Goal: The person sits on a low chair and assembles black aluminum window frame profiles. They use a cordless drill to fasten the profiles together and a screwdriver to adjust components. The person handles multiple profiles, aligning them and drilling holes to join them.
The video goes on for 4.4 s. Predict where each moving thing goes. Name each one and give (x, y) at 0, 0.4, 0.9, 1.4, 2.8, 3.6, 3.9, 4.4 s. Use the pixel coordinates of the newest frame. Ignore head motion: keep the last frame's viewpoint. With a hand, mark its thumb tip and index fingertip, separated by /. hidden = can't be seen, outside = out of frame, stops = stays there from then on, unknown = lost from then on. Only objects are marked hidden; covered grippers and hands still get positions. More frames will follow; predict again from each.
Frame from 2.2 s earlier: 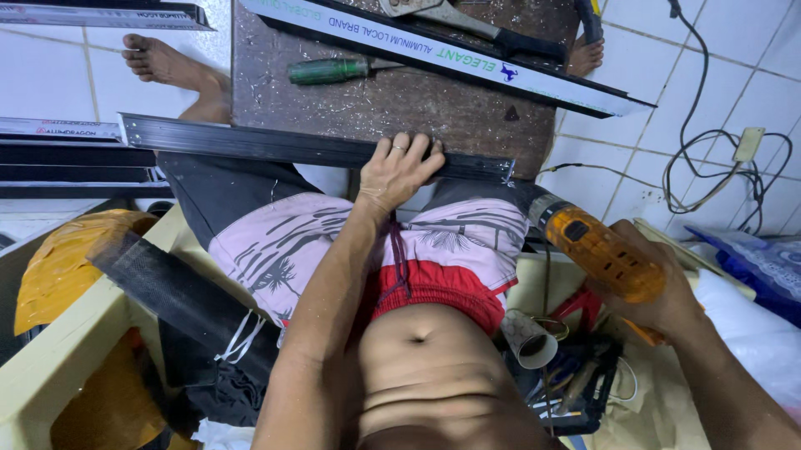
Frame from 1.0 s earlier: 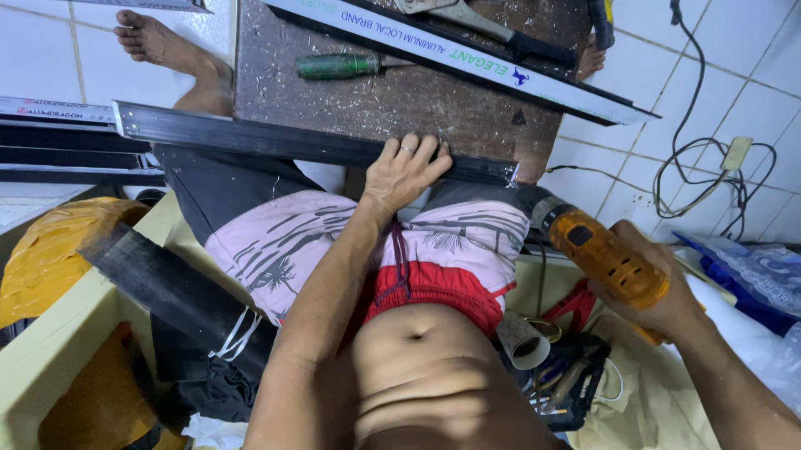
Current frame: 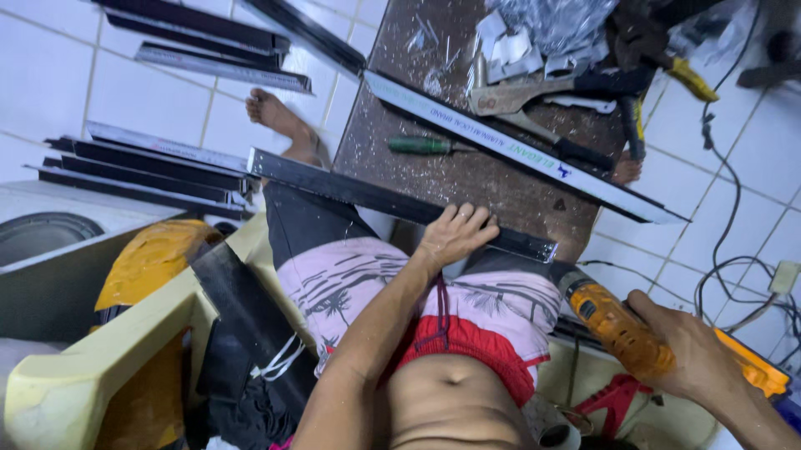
orange cordless drill: (626, 330) (629, 334) (678, 296) outside outside stops
black aluminum profile: (400, 206) (402, 205) (400, 211) (397, 197) (339, 154) (397, 135) (372, 114) (358, 112)
flat metal file: hidden hidden hidden hidden hidden (523, 224) (504, 280) (459, 252)
left hand: (484, 229)/(491, 222) (479, 230)/(488, 221) (469, 239)/(482, 226) (429, 235)/(414, 230) (337, 140)/(361, 143) (369, 100)/(391, 101) (371, 114)/(401, 116) (364, 118)/(393, 125)
right hand: (622, 351)/(632, 312) (612, 341)/(617, 303) (648, 330)/(664, 270) (508, 44)/outside (522, 176)/(537, 157) (543, 275)/(536, 244) (528, 344)/(531, 296) (477, 302)/(479, 264)

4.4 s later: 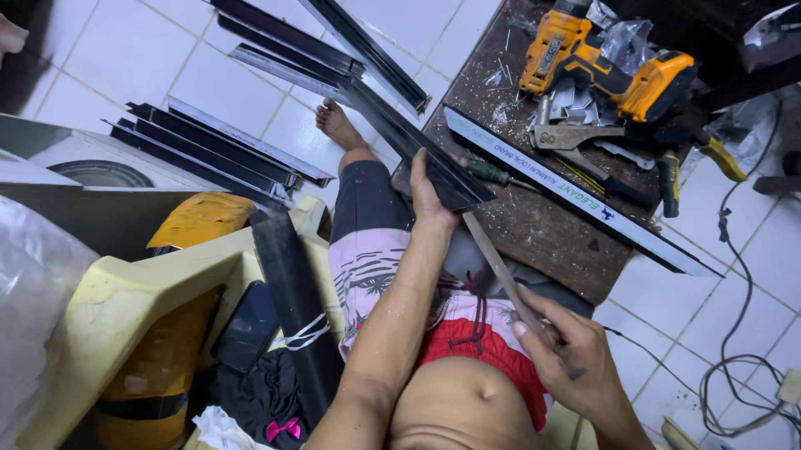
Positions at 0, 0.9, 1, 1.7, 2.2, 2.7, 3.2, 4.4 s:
black aluminum profile: (413, 144) (406, 132) (399, 127) (394, 125) (400, 142) (393, 133) stops
flat metal file: (506, 278) (472, 247) (465, 229) (463, 233) (461, 237) (453, 223) (470, 235) (473, 239)
left hand: (419, 149)/(444, 159) (411, 145)/(430, 149) (406, 144)/(425, 149) (405, 148)/(420, 153) (407, 146)/(424, 149) stops
right hand: (521, 327)/(524, 292) (484, 281)/(478, 242) (486, 278)/(479, 242) (482, 265)/(472, 232) (473, 262)/(460, 221) (477, 263)/(466, 226) (482, 258)/(467, 221) (485, 275)/(481, 243)

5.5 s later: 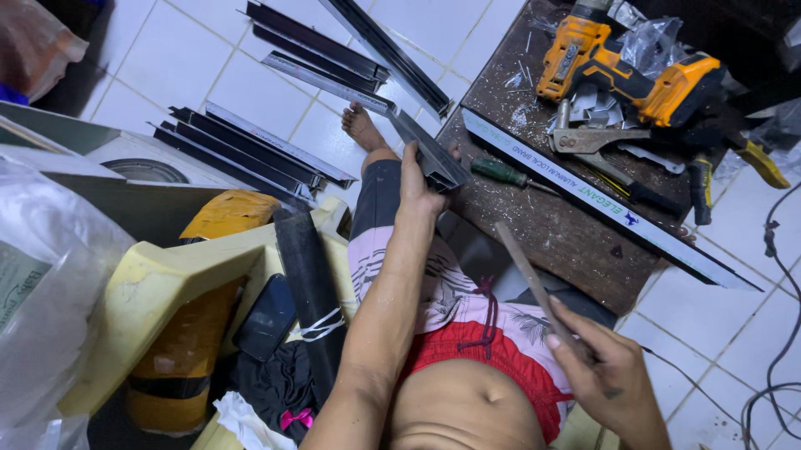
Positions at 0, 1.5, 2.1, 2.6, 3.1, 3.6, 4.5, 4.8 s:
black aluminum profile: (425, 148) (395, 128) outside (432, 119) (403, 152) (409, 147) (404, 151) (402, 148)
flat metal file: (534, 285) (512, 200) (594, 162) (586, 74) (487, 189) (481, 261) (461, 247) (453, 238)
left hand: (412, 142)/(440, 141) (436, 174)/(402, 162) outside (395, 141)/(367, 104) (396, 138)/(422, 148) (401, 139)/(427, 154) (400, 145)/(426, 160) (398, 145)/(423, 159)
right hand: (554, 340)/(559, 302) (513, 251)/(533, 215) (553, 210)/(551, 191) (498, 144)/(512, 118) (476, 241)/(485, 204) (494, 314)/(499, 274) (477, 282)/(473, 246) (473, 276)/(468, 236)

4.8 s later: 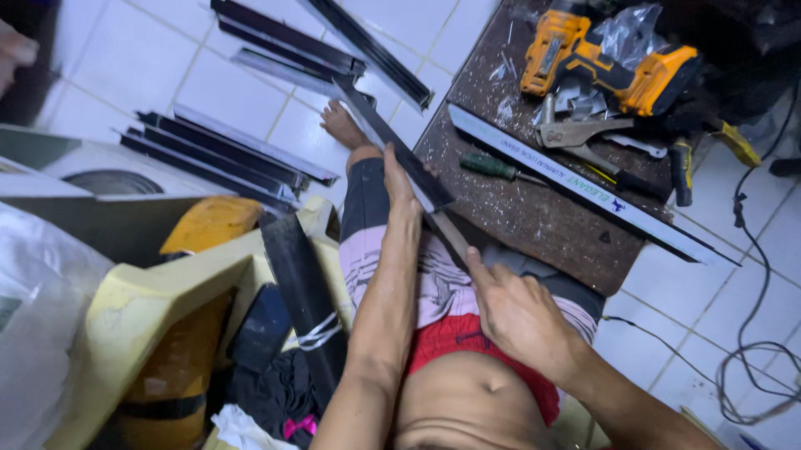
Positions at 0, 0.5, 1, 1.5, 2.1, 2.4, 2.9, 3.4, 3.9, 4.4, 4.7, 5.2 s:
black aluminum profile: (393, 145) (396, 144) (395, 146) (397, 134) (394, 144) (391, 139) (384, 134) (395, 142) (409, 147) (395, 153) (384, 142) (378, 113)
flat metal file: (454, 238) (456, 226) (456, 221) (458, 220) (495, 253) (460, 233) (451, 207) (457, 239) (531, 285) (473, 201) (468, 220) (550, 132)
left hand: (389, 142)/(416, 156) (386, 138)/(413, 149) (395, 139)/(422, 154) (396, 141)/(421, 155) (390, 139)/(419, 154) (389, 137)/(419, 148) (393, 139)/(421, 153) (393, 137)/(417, 147) (410, 132)/(412, 129) (422, 138)/(397, 144) (422, 137)/(395, 140) (430, 167)/(380, 151)
right hand: (476, 275)/(469, 235) (481, 274)/(470, 234) (484, 257)/(464, 218) (484, 263)/(470, 221) (528, 300)/(509, 252) (492, 287)/(485, 246) (473, 258)/(471, 222) (476, 275)/(473, 235) (537, 329)/(543, 292) (489, 240)/(490, 210) (484, 252)/(488, 222) (567, 163)/(568, 126)

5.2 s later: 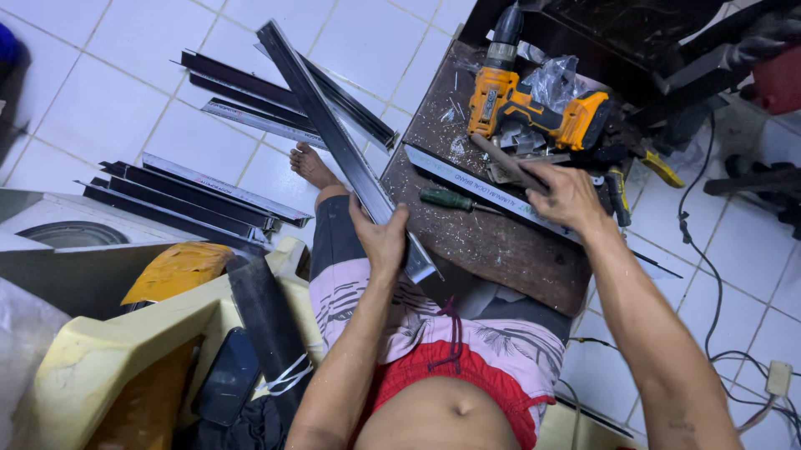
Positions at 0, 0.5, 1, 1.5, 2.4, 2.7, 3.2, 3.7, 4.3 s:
black aluminum profile: (348, 156) (413, 111) (486, 212) (589, 305) (535, 313) (540, 312) (530, 287) (494, 280) (488, 278)
flat metal file: (511, 165) (516, 172) (522, 179) (528, 186) stops
green-handled screwdriver: (456, 201) (456, 201) (456, 201) (456, 201) (456, 201) (456, 201) (455, 212) (466, 171) (431, 165)
left hand: (401, 204)/(352, 190) (518, 238)/(446, 211) (475, 277)/(454, 237) (508, 272)/(530, 254) (525, 199)/(524, 191) (541, 162)/(548, 158) (421, 237)/(407, 226) (401, 247)/(395, 233) (406, 252)/(404, 241)
right hand: (529, 193)/(526, 160) (417, 179)/(439, 105) (528, 280)/(553, 233) (612, 303)/(594, 296) (501, 329)/(520, 294) (525, 313)/(546, 292) (466, 226)/(459, 203) (478, 179)/(493, 160) (451, 173)/(465, 152)

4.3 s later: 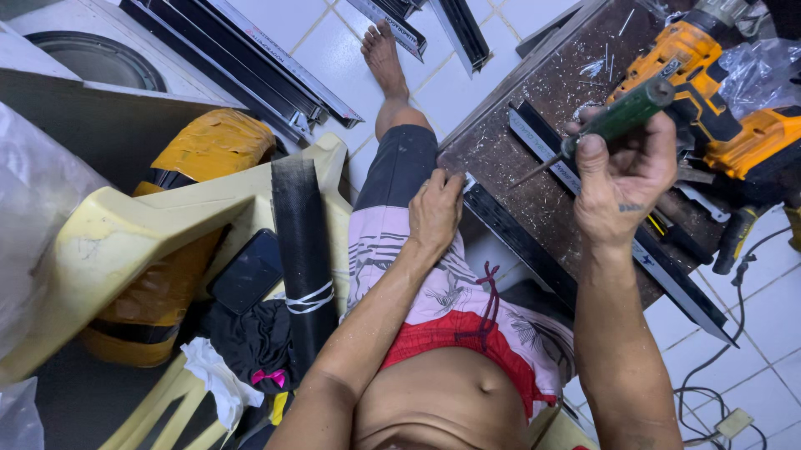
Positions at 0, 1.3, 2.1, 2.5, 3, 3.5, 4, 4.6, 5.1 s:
black aluminum profile: (538, 256) (509, 232) (505, 227) (507, 234) (524, 244) (522, 241) (523, 244) (560, 273) (568, 285)
green-handled screwdriver: (601, 131) (418, 94) (405, 97) (404, 100) (409, 95) (417, 99) (420, 121) (433, 123) (454, 146)
small silver corner bracket: hidden (467, 192) (470, 191) (473, 192) (476, 194) (476, 196) (480, 197) (481, 203) (485, 207)
left hand: (459, 191)/(463, 177) (472, 199)/(467, 192) (472, 200)/(470, 192) (474, 201)/(472, 194) (478, 209)/(475, 205) (482, 213)/(476, 209) (484, 213)/(477, 210) (468, 192)/(461, 170) (436, 158)/(452, 124)
right hand: (587, 135)/(619, 112) (400, 98)/(409, 57) (396, 105)/(402, 62) (402, 110)/(414, 78) (410, 110)/(422, 79) (413, 119)/(423, 88) (429, 140)/(431, 113) (496, 251)/(517, 209) (507, 250)/(518, 222)

